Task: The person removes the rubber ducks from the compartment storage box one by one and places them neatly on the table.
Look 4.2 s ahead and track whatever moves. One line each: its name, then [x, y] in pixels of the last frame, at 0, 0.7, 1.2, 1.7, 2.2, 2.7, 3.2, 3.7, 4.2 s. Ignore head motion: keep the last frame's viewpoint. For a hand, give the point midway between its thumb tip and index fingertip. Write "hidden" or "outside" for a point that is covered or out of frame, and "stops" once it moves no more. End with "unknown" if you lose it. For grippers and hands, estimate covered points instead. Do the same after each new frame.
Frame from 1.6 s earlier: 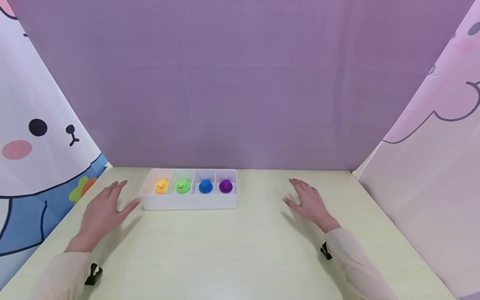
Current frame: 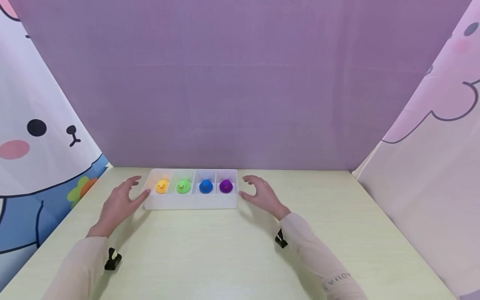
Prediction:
white compartment storage box: [191, 191] [191, 191] [190, 191] [190, 191] [191, 191] [197, 193] [204, 193] [212, 194] [221, 194]
purple rubber duck: [226, 187] [226, 187] [226, 187] [226, 187] [226, 186] [232, 187] [238, 188] [244, 188] [252, 189]
blue rubber duck: [205, 187] [205, 187] [205, 187] [205, 187] [206, 186] [212, 188] [218, 188] [225, 189] [233, 189]
green rubber duck: [184, 187] [184, 187] [184, 187] [184, 187] [184, 186] [189, 188] [195, 188] [202, 189] [211, 190]
left hand: [143, 185] [147, 185] [149, 187] [148, 188] [149, 188] [155, 189] [161, 190] [170, 191] [179, 192]
right hand: [240, 186] [233, 186] [232, 186] [233, 186] [233, 186] [239, 187] [246, 188] [254, 188] [262, 189]

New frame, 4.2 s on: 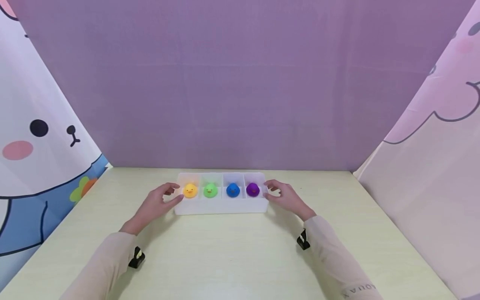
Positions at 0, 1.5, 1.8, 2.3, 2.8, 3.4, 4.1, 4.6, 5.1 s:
white compartment storage box: [221, 195] [240, 197] stops
purple rubber duck: [253, 190] [270, 192] stops
blue rubber duck: [233, 190] [250, 192] stops
green rubber duck: [211, 190] [228, 192] stops
left hand: [179, 192] [198, 194] stops
right hand: [263, 190] [282, 193] [282, 193] [283, 188] [279, 182] [272, 184] [269, 190] stops

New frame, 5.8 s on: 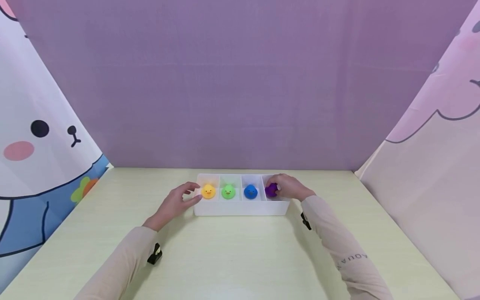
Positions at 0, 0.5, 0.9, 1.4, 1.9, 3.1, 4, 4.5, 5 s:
purple rubber duck: [271, 191] [271, 183] [273, 176] [283, 174] [295, 178] [297, 198] stops
right hand: [271, 191] [271, 183] [272, 177] [283, 176] [294, 180] [294, 200] [296, 199] [297, 189] [291, 182]

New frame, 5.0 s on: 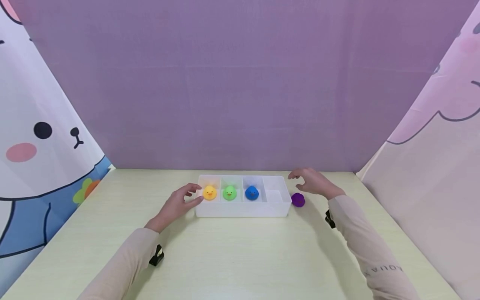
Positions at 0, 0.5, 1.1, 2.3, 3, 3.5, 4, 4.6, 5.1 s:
blue rubber duck: [252, 193] [252, 193] [252, 193] [252, 193] [252, 193] [252, 193] [252, 192] [253, 186] [256, 180]
right hand: [292, 183] [278, 182] [262, 184] [250, 191] [250, 192] [250, 192] [250, 191] [250, 187] [253, 181]

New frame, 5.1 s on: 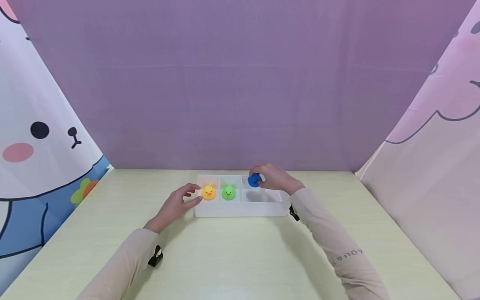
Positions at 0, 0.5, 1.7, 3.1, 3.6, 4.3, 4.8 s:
blue rubber duck: [254, 180] [266, 178] [303, 184] [312, 200] stops
right hand: [252, 181] [264, 179] [303, 185] [313, 200] [313, 200] [309, 193] [297, 192]

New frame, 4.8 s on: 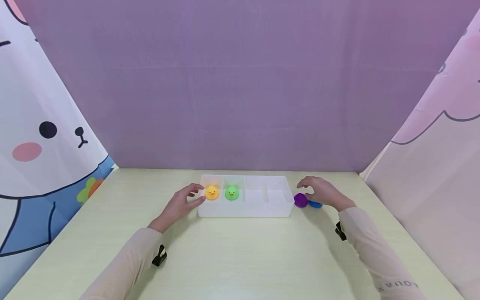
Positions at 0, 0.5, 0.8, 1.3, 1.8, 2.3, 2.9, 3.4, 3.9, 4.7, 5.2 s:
right hand: [301, 192] [289, 187] [280, 186] [265, 186] [250, 187] [236, 186] [230, 190] stops

